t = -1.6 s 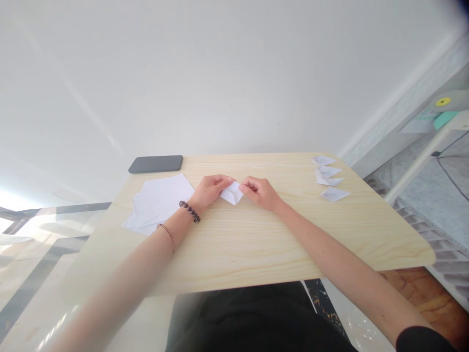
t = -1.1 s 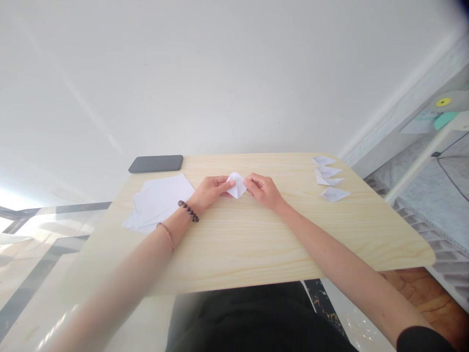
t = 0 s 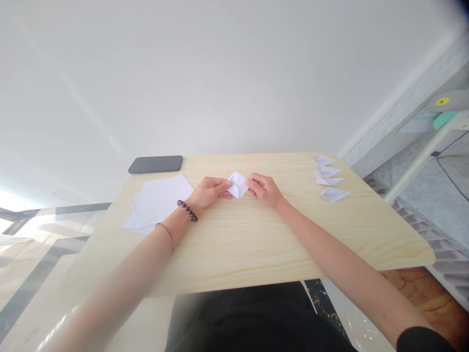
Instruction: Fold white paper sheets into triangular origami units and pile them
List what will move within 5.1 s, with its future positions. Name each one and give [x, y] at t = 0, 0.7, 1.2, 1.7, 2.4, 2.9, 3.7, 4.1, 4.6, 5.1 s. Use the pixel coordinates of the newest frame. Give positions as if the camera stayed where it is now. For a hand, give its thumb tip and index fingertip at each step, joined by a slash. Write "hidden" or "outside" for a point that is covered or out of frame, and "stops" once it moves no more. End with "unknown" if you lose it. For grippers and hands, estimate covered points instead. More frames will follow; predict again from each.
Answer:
white folded origami paper: [237, 186] [233, 194] [235, 194] [235, 195] [235, 193] [236, 192] stops
left hand: [233, 184]/[237, 185] [233, 182]/[235, 188] [236, 189]/[235, 178] [237, 197]/[237, 191] [235, 194]/[234, 186] [234, 194]/[227, 195] [238, 196]/[227, 190] [238, 196]/[229, 189] [238, 195]/[237, 181] [234, 196]/[235, 190]
right hand: [248, 181]/[251, 191] [243, 189]/[250, 198] [245, 189]/[252, 196] [242, 194]/[240, 191] [244, 192]/[240, 191] [246, 192]/[241, 193] [247, 190]/[246, 192] [247, 190]/[243, 191] [245, 192]/[242, 189] [245, 196]/[242, 190]

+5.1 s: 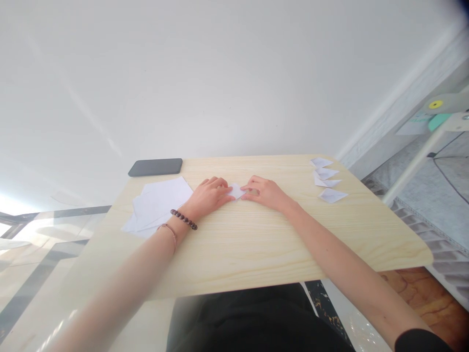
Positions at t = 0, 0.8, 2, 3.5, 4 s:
left hand: [233, 198]/[235, 192] [230, 193]/[230, 193] [231, 192]/[231, 187] [234, 191]/[235, 191] [232, 187]/[233, 191]
right hand: [244, 198]/[241, 192] [244, 191]/[240, 193] [242, 189]/[242, 188] stops

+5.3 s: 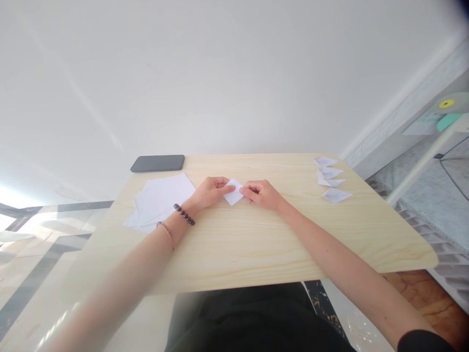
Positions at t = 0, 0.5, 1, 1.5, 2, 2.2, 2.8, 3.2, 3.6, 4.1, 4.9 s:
left hand: [236, 187]/[236, 189] [234, 187]/[234, 190] [233, 188]/[231, 199] [235, 190]/[235, 196] [236, 192]/[234, 199] [237, 191]/[238, 193] [235, 183]/[238, 190] [236, 185]/[238, 186] stops
right hand: [243, 191]/[247, 200] [245, 193]/[246, 200] [243, 197]/[248, 205] [246, 191]/[249, 199] [243, 194]/[249, 203] [244, 190]/[253, 200] [245, 190]/[250, 201] [246, 186]/[252, 199] [245, 189]/[249, 201] [245, 190]/[250, 198] [248, 186]/[244, 184]

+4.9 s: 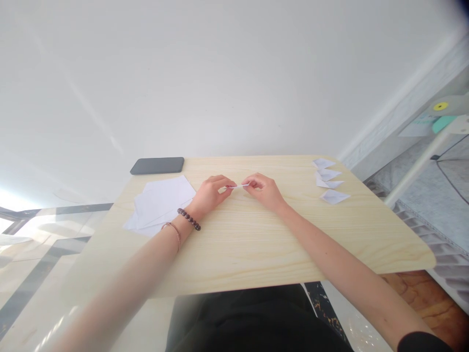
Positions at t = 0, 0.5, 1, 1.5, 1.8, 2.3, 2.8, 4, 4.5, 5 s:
left hand: [232, 188]/[236, 188] [231, 194]/[237, 193] [235, 196]/[240, 194] [229, 192]/[238, 185] [229, 191]/[237, 186] [233, 200]/[238, 191] [234, 197]/[235, 193] [234, 189]/[228, 194] [233, 190]/[226, 193] [235, 196]/[238, 194]
right hand: [247, 188]/[243, 186] [245, 196]/[240, 192] [249, 195]/[240, 195] [245, 193]/[239, 193] [248, 194]/[239, 194] [246, 195]/[237, 192] [245, 192]/[241, 194] [241, 188]/[249, 194] stops

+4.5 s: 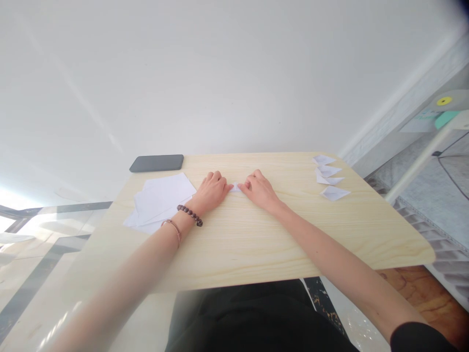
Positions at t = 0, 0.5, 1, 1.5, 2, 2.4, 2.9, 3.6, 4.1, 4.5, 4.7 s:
left hand: [232, 187]/[226, 190] [235, 193]/[238, 191] [232, 188]/[232, 189] [232, 188]/[234, 190] [231, 186]/[232, 188] [228, 185]/[229, 186] [226, 185]/[228, 185] stops
right hand: [240, 185]/[247, 189] [242, 185]/[247, 188] [242, 188]/[239, 188] [240, 188]/[237, 190] [242, 185]/[240, 187] stops

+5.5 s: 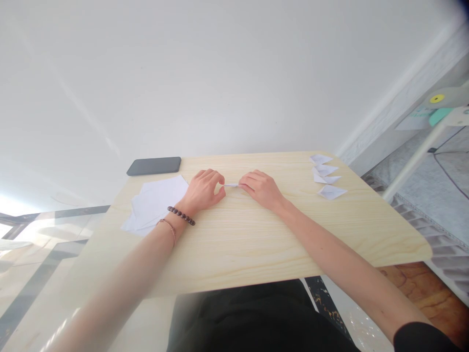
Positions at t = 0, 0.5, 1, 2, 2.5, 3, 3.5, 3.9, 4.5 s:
left hand: [222, 188]/[224, 185] [225, 188]/[227, 187] [227, 187]/[229, 188] [229, 189]/[232, 184] [229, 187]/[231, 181] [231, 188]/[232, 185] [234, 187]/[234, 186] [232, 186]/[233, 181] [232, 184]/[233, 178]
right hand: [242, 186]/[240, 187] [240, 188]/[240, 188] [240, 187]/[241, 188] [243, 184]/[243, 188] [244, 183]/[244, 186] [239, 193]/[237, 188] [239, 187]/[238, 189] [243, 183]/[239, 177] [238, 191]/[234, 187]

